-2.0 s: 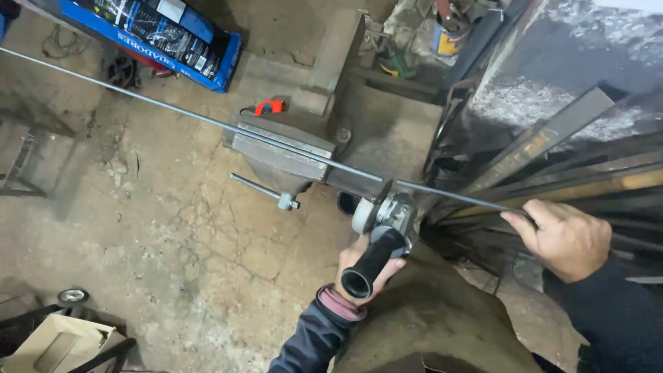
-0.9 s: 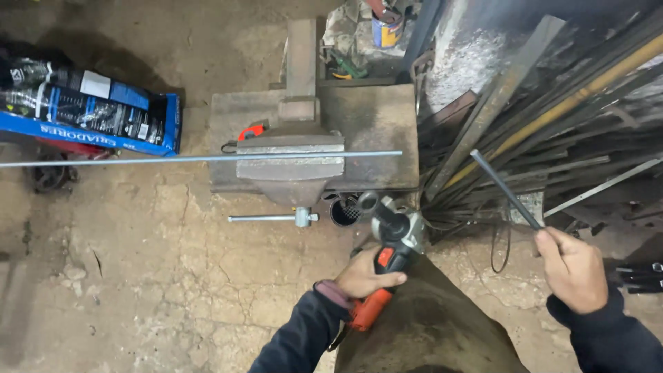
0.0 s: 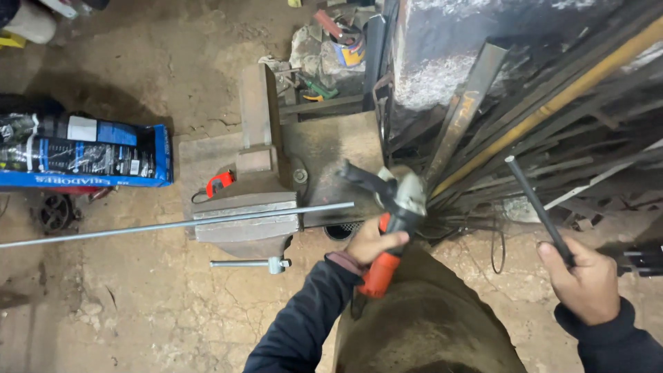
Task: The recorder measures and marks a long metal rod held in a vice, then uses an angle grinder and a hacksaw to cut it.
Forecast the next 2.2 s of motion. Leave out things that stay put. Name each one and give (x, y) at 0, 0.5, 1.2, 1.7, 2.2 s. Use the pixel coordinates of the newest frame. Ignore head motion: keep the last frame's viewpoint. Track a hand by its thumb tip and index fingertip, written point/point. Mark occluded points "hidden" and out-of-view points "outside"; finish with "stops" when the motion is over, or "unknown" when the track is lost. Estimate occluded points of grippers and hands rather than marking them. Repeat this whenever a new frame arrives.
orange and black angle grinder: (396, 230) (362, 149) (357, 151) (341, 139) (427, 130)
short metal rod piece: (544, 216) (592, 299) (492, 273) hidden hidden
left hand: (405, 237)/(405, 229) (378, 152)/(372, 148) (372, 173)/(344, 149) (365, 159)/(326, 137) (320, 331)/(317, 300)
right hand: (546, 251)/(548, 249) (558, 294)/(563, 292) (484, 272)/(487, 274) (457, 320)/(469, 319) (408, 319)/(422, 312)

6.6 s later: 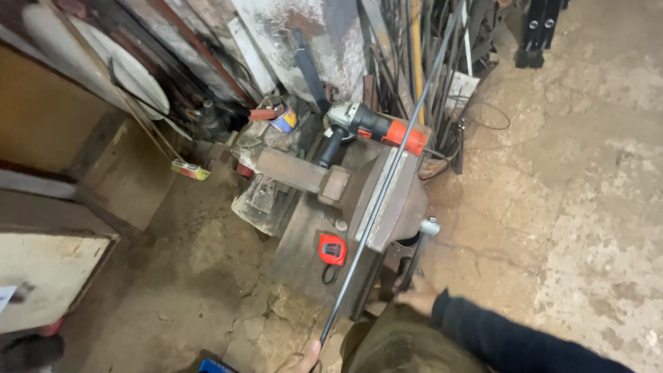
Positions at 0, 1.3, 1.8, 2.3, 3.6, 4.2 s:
red tape measure: (331, 249) (376, 325) (418, 296) (323, 278) (351, 233) (341, 225)
hacksaw with yellow handle: hidden hidden hidden hidden (350, 115) (444, 112)
metal vice handle: (414, 261) (401, 274) stops
right hand: (399, 292)/(398, 277) (457, 277)/(446, 272) (480, 259)/(473, 250) outside (370, 128)/(364, 124) (450, 123)/(449, 120)

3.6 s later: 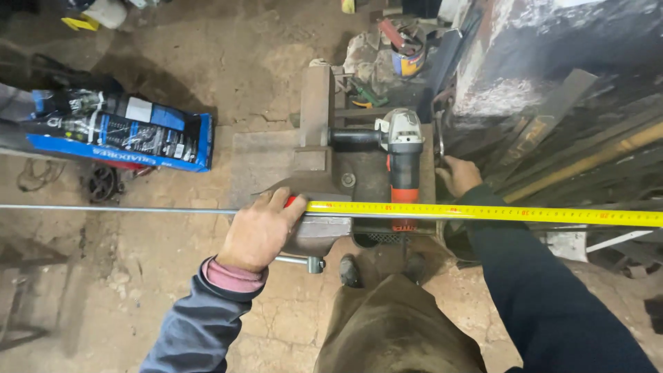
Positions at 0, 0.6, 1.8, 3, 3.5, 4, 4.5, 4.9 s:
red tape measure: (292, 203) (292, 193) (291, 205) (290, 207) (290, 207) (302, 201) (310, 176) (264, 155)
hacksaw with yellow handle: (442, 140) (495, 246) (402, 238) (396, 233) (396, 233) (394, 238) (397, 239) (406, 239)
left hand: (291, 220)/(298, 203) (283, 210)/(286, 202) (279, 223)/(283, 217) (279, 220)/(282, 216) (280, 220)/(281, 217) (292, 202)/(308, 186) (302, 188)/(316, 165) (265, 163)/(254, 136)
right hand: (437, 170)/(441, 160) (482, 258)/(489, 255) (402, 303)/(387, 298) (397, 295)/(384, 291) (396, 295)/(383, 291) (393, 293)/(382, 294) (395, 295)/(386, 294) (404, 295)/(394, 297)

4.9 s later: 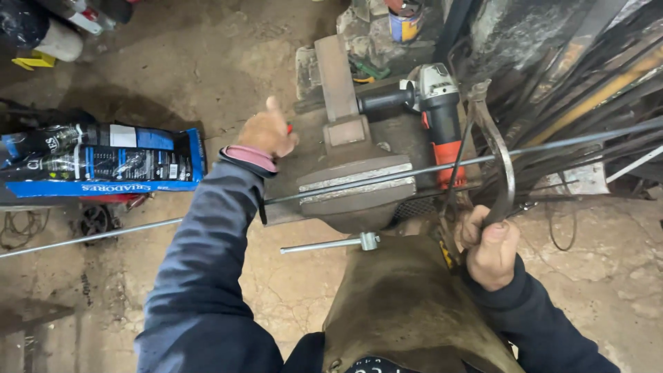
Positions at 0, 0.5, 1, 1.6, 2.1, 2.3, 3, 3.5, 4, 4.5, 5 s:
orange and black angle grinder: (443, 122) (443, 122) (443, 122) (443, 122) (443, 122) (443, 122) (443, 122) (443, 122) (443, 122) (450, 103) (495, 220)
red tape measure: (287, 130) (294, 148) stops
hacksaw with yellow handle: (485, 174) (488, 163) (471, 162) (473, 183) (479, 196) (481, 192) (472, 150) (546, 207) (478, 113) (458, 107) (483, 65)
left hand: (291, 138)/(274, 111) (305, 125)/(282, 111) (461, 308)/(442, 270) (495, 315)/(478, 304) (510, 324)/(497, 332) (517, 324)/(504, 337) (506, 274)/(495, 279) (461, 334)/(442, 310) (470, 197)/(450, 187) (469, 117)/(430, 114) (493, 253)/(460, 222)
right hand: (502, 229)/(475, 240) (511, 214)/(481, 230) (496, 164)/(480, 200) (505, 88)/(478, 136) (453, 141)/(462, 141) (451, 140)/(461, 141) (468, 131)/(476, 135) (549, 251)/(542, 260) (474, 138)/(472, 138) (459, 147)/(459, 136) (508, 192)/(508, 157)

